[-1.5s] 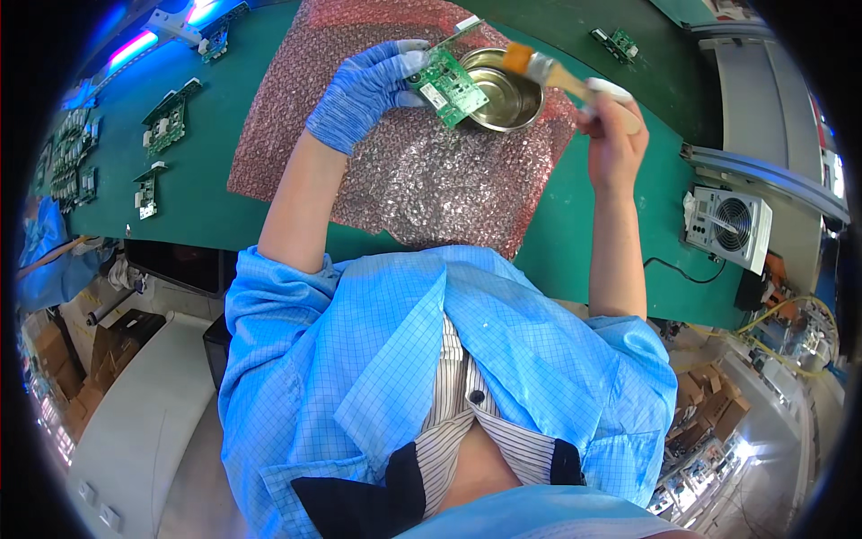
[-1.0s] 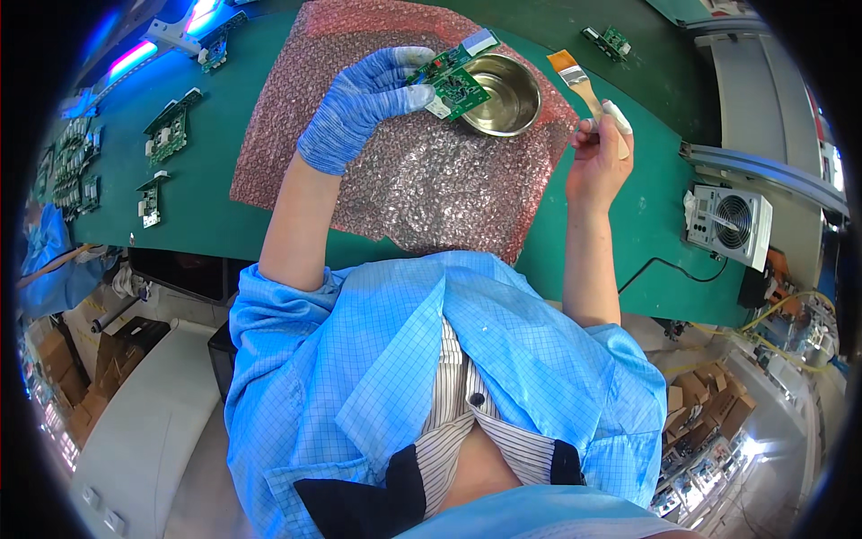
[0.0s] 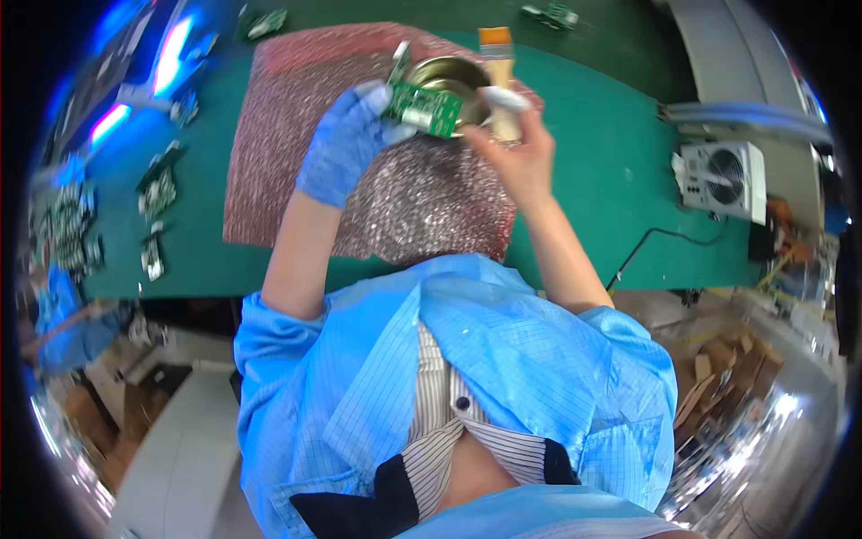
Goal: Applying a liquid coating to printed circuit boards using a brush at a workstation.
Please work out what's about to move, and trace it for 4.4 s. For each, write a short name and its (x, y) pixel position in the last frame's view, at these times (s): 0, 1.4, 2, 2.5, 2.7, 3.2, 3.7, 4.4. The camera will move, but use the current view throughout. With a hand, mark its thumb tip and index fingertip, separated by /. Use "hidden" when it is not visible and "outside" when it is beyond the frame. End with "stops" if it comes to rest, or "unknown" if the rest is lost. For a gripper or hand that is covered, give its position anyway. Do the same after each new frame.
wooden brush with orange bristles: (501, 81) (560, 32) outside outside (330, 38) (491, 86) (501, 98) (468, 98)
green circuit board: (424, 108) (643, 175) stops
green circuit board: (555, 16) (555, 16) (544, 2) outside (349, 64) (313, 133) (330, 114) (390, 149)
left hand: (374, 96)/(387, 91) (375, 168)/(378, 160) (332, 168)/(336, 163) (351, 86)/(356, 78) (328, 88)/(338, 76) (300, 146)/(289, 134) (313, 130)/(295, 103) (363, 114)/(379, 103)
right hand: (470, 129)/(493, 94) (532, 60)/(550, 39) (527, 17)/outside (424, 19)/outside (346, 100)/(335, 61) (499, 92)/(495, 81) (516, 92)/(510, 89) (499, 98)/(486, 85)

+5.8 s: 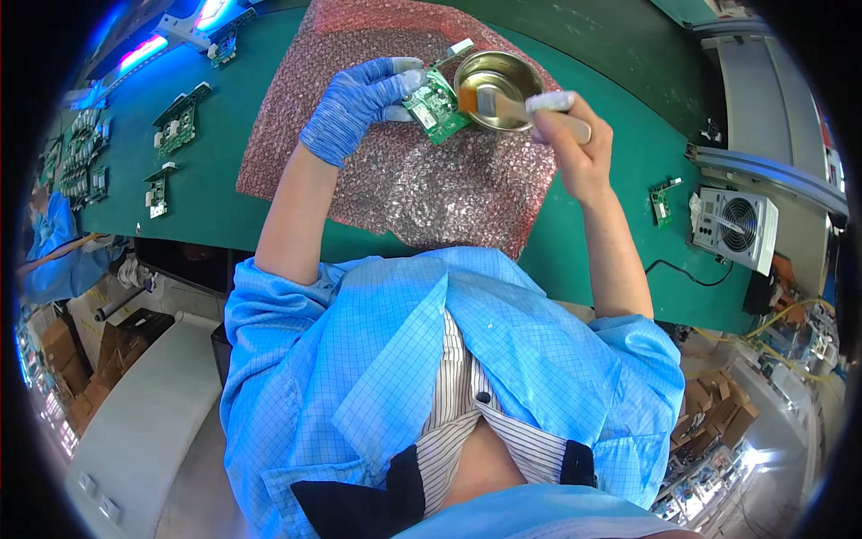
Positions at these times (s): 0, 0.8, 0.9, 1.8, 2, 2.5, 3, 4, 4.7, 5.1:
wooden brush with orange bristles: (519, 112) (513, 102) (490, 111) (672, 189) (683, 209) (672, 184) (589, 110) (560, 103) (576, 105) (570, 107)
green circuit board: (660, 205) (660, 205) (660, 205) (660, 205) (660, 201) (639, 179) (525, 122) (516, 131) (503, 117) (497, 116)
green circuit board: (436, 105) (428, 72) (425, 65) outside stops
left hand: (418, 79)/(421, 69) (396, 60)/(390, 49) (395, 58)/(386, 45) (281, 8)/(291, 4) (287, 13)/(292, 11) (501, 88)/(502, 70) (489, 82)/(499, 81) (494, 129)/(499, 94) (450, 84)/(475, 93) (451, 84)/(475, 82)
right hand: (536, 119)/(528, 108) (525, 105)/(519, 104) (501, 109)/(500, 108) (640, 189)/(661, 189) (649, 208)/(677, 207) (627, 193)/(663, 184) (542, 156)/(577, 122) (525, 127)/(550, 105) (551, 130)/(569, 110) (541, 132)/(563, 113)

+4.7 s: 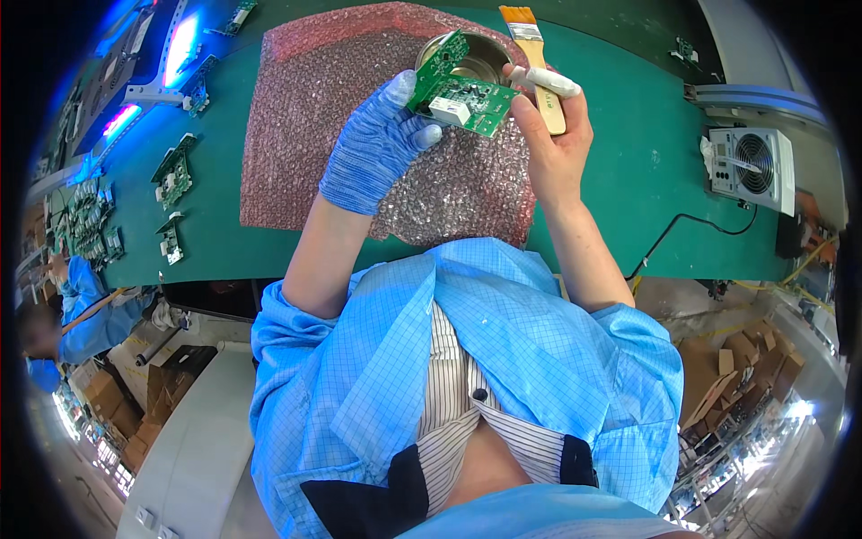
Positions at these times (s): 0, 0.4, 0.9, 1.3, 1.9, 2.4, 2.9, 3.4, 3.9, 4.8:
wooden brush with orange bristles: (537, 67) (532, 70) (527, 73) (520, 74) (503, 75) (579, 81) (696, 179) (667, 34) (652, 20) outside
green circuit board: (466, 100) (460, 100) (458, 101) (454, 98) (450, 100) (525, 92) (663, 163) hidden hidden (661, 170)
green circuit board: (684, 51) (684, 51) (684, 51) (684, 51) (684, 51) (684, 51) (684, 51) (684, 51) (690, 41) outside
left hand: (402, 82)/(432, 82) (401, 81)/(429, 71) (399, 86)/(418, 72) (400, 87)/(411, 75) (397, 87)/(412, 81) (437, 97)/(440, 85) (453, 133)/(459, 125) (423, 139)/(425, 134) (404, 170)/(414, 160) (405, 14)/outside
right hand: (517, 100)/(532, 74) (508, 105)/(527, 79) (505, 106)/(523, 80) (494, 110)/(512, 83) (459, 137)/(491, 83) (537, 122)/(570, 93) (664, 175)/(690, 173) (648, 66)/(653, 44) (644, 39)/(643, 31) outside

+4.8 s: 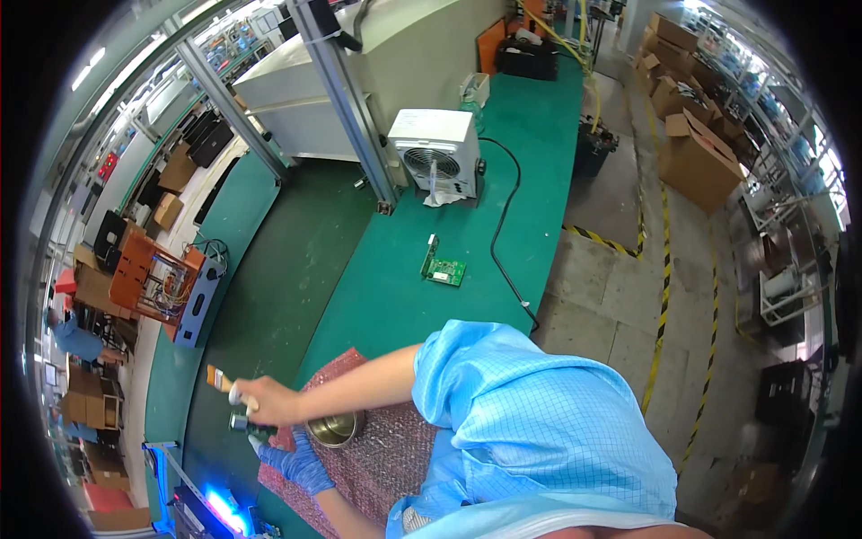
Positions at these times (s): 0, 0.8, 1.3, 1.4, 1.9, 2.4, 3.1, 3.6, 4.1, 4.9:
wooden brush with orange bristles: (232, 388) (292, 419) (346, 391) (349, 392) (339, 362) (319, 395) (327, 435) (351, 431) (349, 446) (341, 432)
green circuit board: (257, 429) (292, 491) (317, 485) (320, 483) (318, 473) (320, 465) (341, 465) (328, 466) (330, 468) (311, 466)
left hand: (282, 432)/(254, 432) (311, 499)/(288, 500) (320, 495)/(310, 488) (321, 493)/(312, 486) (313, 484)/(310, 469) (308, 469)/(310, 450) (318, 464)/(319, 443) (315, 467)/(312, 452) (316, 467)/(312, 455) (309, 471)/(300, 463)
right hand: (251, 412)/(239, 397) (305, 431)/(304, 425) (339, 385)/(341, 380) (341, 385)/(342, 380) (332, 351)/(336, 352) (315, 381)/(315, 379) (329, 430)/(322, 427) (348, 425)/(347, 423) (351, 444)/(345, 442) (342, 428)/(341, 425)

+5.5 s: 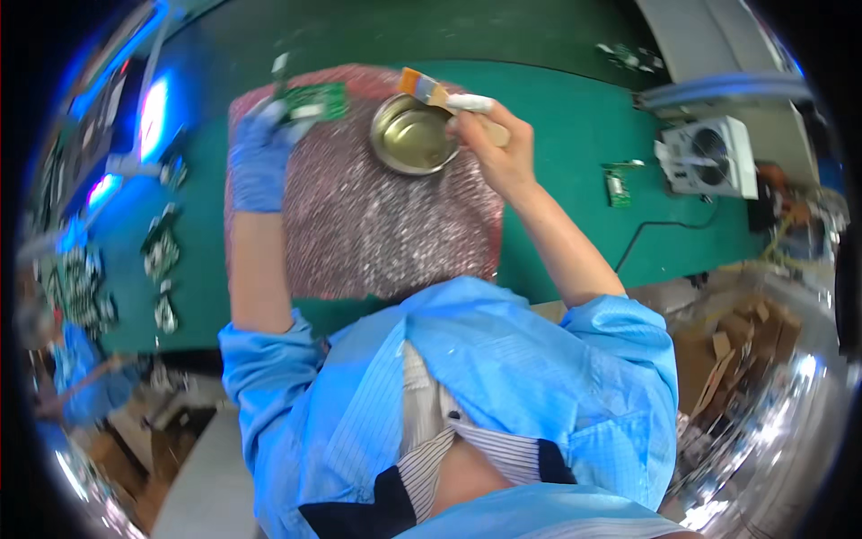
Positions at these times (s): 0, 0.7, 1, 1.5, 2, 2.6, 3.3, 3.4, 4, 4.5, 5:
wooden brush with orange bristles: (455, 104) (615, 38) (593, 26) outside (458, 39) (454, 70) (467, 111) (467, 116) (456, 136) (518, 120) (439, 135)
green circuit board: (624, 57) (624, 57) (628, 57) (475, 6) (439, 160) (413, 164) (315, 138) (314, 148) (320, 158) (341, 154) (370, 184)
left hand: (278, 111)/(281, 101) (215, 124)/(217, 115) (221, 151)/(216, 146) (398, 77)/(376, 28) (430, 148)/(398, 88) (405, 133)/(385, 89) (298, 156)/(304, 137) (279, 172)/(291, 147) (285, 163)/(292, 148) (312, 135)/(323, 124) (352, 142)/(367, 129)
right hand: (459, 120)/(453, 110) (607, 55)/(606, 47) (584, 42)/(582, 33) (433, 6)/outside (420, 87)/(449, 57) (414, 105)/(446, 83) (475, 124)/(466, 124) (484, 133)/(466, 130) (464, 124)/(463, 125) (542, 105)/(535, 108) (463, 138)/(456, 125)

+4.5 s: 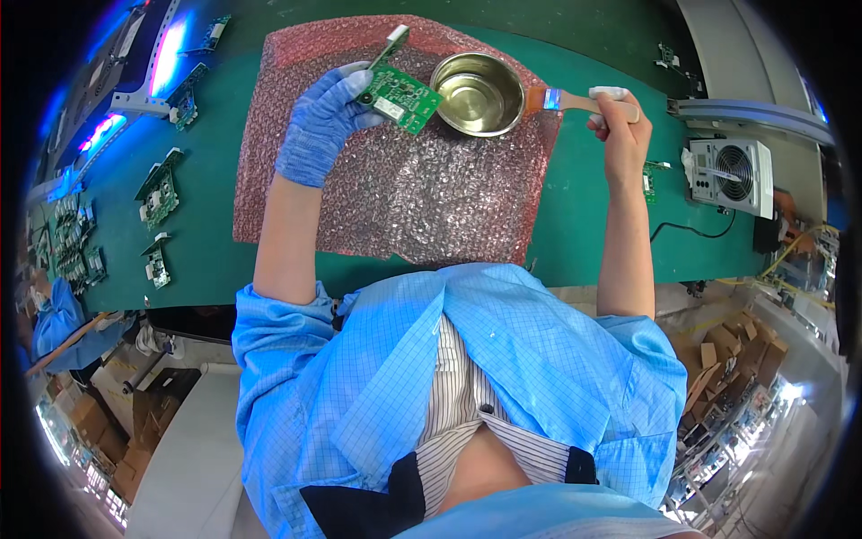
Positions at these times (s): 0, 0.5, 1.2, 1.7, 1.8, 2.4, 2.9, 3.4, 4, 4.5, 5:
wooden brush with orange bristles: (576, 101) (509, 97) (509, 125) (497, 147) (493, 127) (507, 133) (482, 139) (527, 68) (641, 33) (603, 4) outside
green circuit board: (401, 97) (433, 131) (429, 118) (429, 117) (435, 119) (427, 116) (412, 83) (373, 45) (235, 26) stops
green circuit board: (667, 57) (667, 57) (667, 57) (667, 57) (667, 57) (667, 57) (667, 57) (667, 57) (667, 57) (619, 33) (424, 50)
left hand: (361, 76)/(370, 69) (408, 90)/(418, 81) (406, 88)/(411, 78) (409, 90)/(412, 78) (415, 92)/(416, 78) (397, 95)/(405, 78) (378, 83)/(371, 66) (331, 46)/(334, 35) (216, 53)/(218, 52) (314, 35)/(304, 27) (445, 60)/(416, 15)
right hand: (604, 92)/(593, 94) (536, 105)/(526, 91) (530, 125)/(524, 121) (503, 147)/(501, 139) (502, 135)/(500, 127) (523, 128)/(516, 125) (498, 132)/(495, 134) (542, 82)/(535, 68) (629, 48)/(634, 40) (603, 24)/(600, 16) (441, 9)/outside

